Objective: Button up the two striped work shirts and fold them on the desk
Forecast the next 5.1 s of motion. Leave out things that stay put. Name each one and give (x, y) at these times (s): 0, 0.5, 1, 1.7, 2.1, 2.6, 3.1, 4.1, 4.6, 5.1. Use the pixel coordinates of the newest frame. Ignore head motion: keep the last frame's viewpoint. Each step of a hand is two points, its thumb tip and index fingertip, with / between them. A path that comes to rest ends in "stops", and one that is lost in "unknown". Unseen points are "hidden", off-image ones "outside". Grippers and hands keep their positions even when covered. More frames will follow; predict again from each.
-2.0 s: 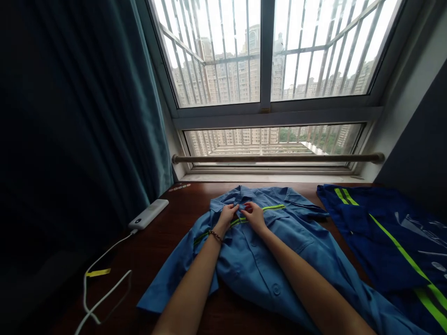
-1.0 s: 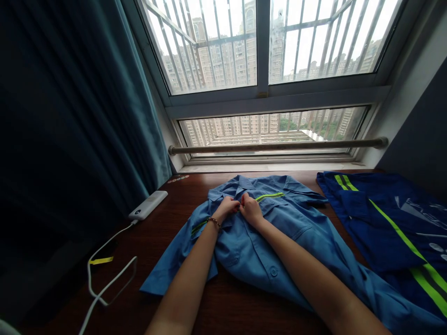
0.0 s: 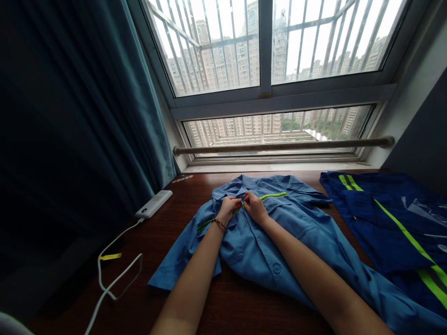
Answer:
light blue work shirt with neon stripe: (264, 234) (265, 235) (265, 234) (259, 239) (259, 239) (266, 234) (265, 230) (269, 225) (264, 222) (264, 222)
left hand: (244, 200)/(239, 201) (247, 196)/(241, 198) (243, 195)/(245, 195) (238, 183)/(240, 179) (236, 185)/(239, 182) (224, 175)/(227, 176) (260, 207)/(256, 215) (262, 190)/(262, 190) (253, 184)/(252, 185) (257, 184)/(257, 186)
right hand: (247, 202)/(244, 198) (249, 197)/(250, 193) (250, 195)/(248, 195) (237, 192)/(243, 207) (230, 222)/(235, 227) (256, 216)/(257, 216) (261, 184)/(261, 187) (266, 198)/(264, 192) (261, 195)/(252, 191) (261, 185)/(257, 187)

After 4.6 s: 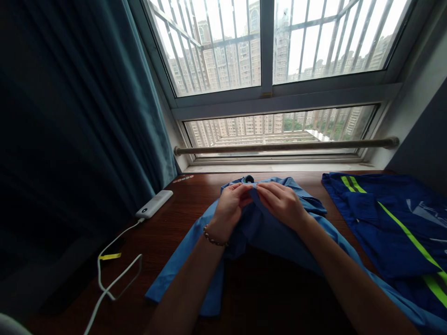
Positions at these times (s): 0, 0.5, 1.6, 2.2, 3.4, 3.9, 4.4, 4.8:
left hand: (253, 185)/(252, 186) (257, 185)/(256, 187) (266, 193)/(264, 189) (262, 192)/(260, 193) (267, 193)/(266, 192) (268, 194)/(269, 188) (269, 189)/(273, 188) (264, 189)/(264, 189)
right hand: (261, 196)/(252, 192) (261, 187)/(257, 188) (265, 183)/(267, 190) (264, 184)/(266, 190) (266, 180)/(266, 186) (265, 179)/(267, 186) (263, 182)/(268, 188) (262, 181)/(264, 187)

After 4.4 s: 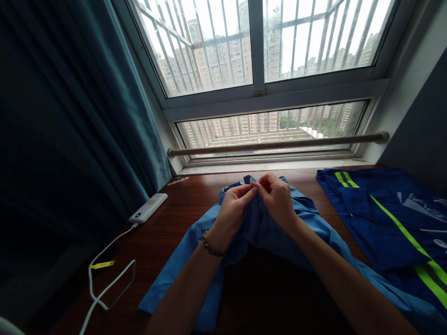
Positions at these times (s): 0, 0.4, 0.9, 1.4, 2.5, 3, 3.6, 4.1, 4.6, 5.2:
light blue work shirt with neon stripe: (260, 226) (259, 226) (257, 224) (261, 215) (259, 225) (261, 223) (263, 226) (264, 226) (263, 226) (257, 218)
left hand: (260, 189)/(265, 187) (255, 189)/(256, 189) (251, 187)/(250, 192) (246, 191)/(244, 189) (248, 188)/(248, 186) (250, 189)/(250, 186) (253, 199)/(256, 193) (254, 195)/(254, 189) (254, 193)/(254, 188) (212, 170)/(201, 170)
right hand: (255, 182)/(260, 188) (254, 181)/(256, 187) (254, 186)/(253, 189) (284, 162)/(282, 169) (248, 183)/(244, 188) (250, 188)/(249, 183) (255, 194)/(255, 192) (254, 185)/(251, 185) (255, 183)/(253, 184) (292, 156)/(289, 156)

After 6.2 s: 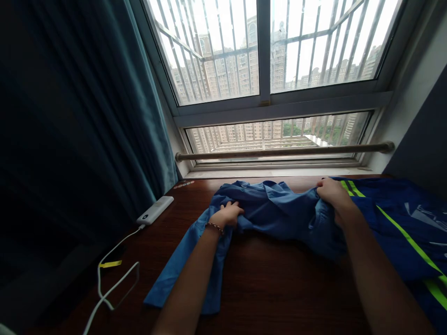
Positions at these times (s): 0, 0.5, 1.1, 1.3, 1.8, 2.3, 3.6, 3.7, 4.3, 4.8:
light blue work shirt with neon stripe: (262, 214) (249, 221) (252, 229) (254, 228) (258, 229) (261, 229) (249, 238) (249, 238) (260, 233) (260, 233)
right hand: (317, 191)/(313, 191) (264, 208)/(266, 202) (261, 211)/(260, 210) (260, 200)/(258, 202) (263, 193)/(262, 194) (264, 194)/(267, 188) (253, 215)/(246, 215) (258, 210)/(252, 211) (268, 199)/(265, 198) (270, 192)/(266, 192)

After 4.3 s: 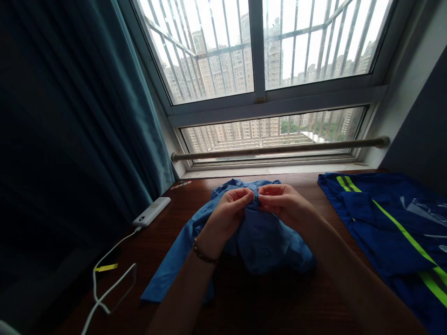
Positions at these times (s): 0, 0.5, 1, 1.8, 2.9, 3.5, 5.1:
left hand: (255, 194)/(258, 200) (255, 197)/(256, 193) (254, 195)/(255, 193) (258, 195)/(255, 195) (241, 185)/(234, 188) (249, 195)/(243, 189) (253, 194)/(251, 191)
right hand: (261, 198)/(259, 197) (263, 191)/(260, 191) (258, 192)/(253, 191) (264, 187)/(266, 191) (257, 196)/(256, 198) (252, 197)/(251, 192) (251, 200)/(256, 188)

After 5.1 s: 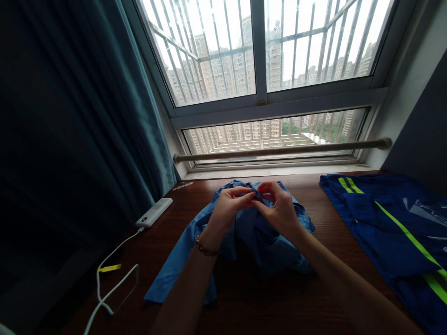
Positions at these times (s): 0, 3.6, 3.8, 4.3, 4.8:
light blue work shirt with neon stripe: (250, 233) (176, 208) stops
dark blue work shirt with neon stripes: (394, 233) hidden (266, 254) (269, 255) (271, 249)
right hand: (254, 201)/(259, 189) (316, 193)/(315, 194) unknown

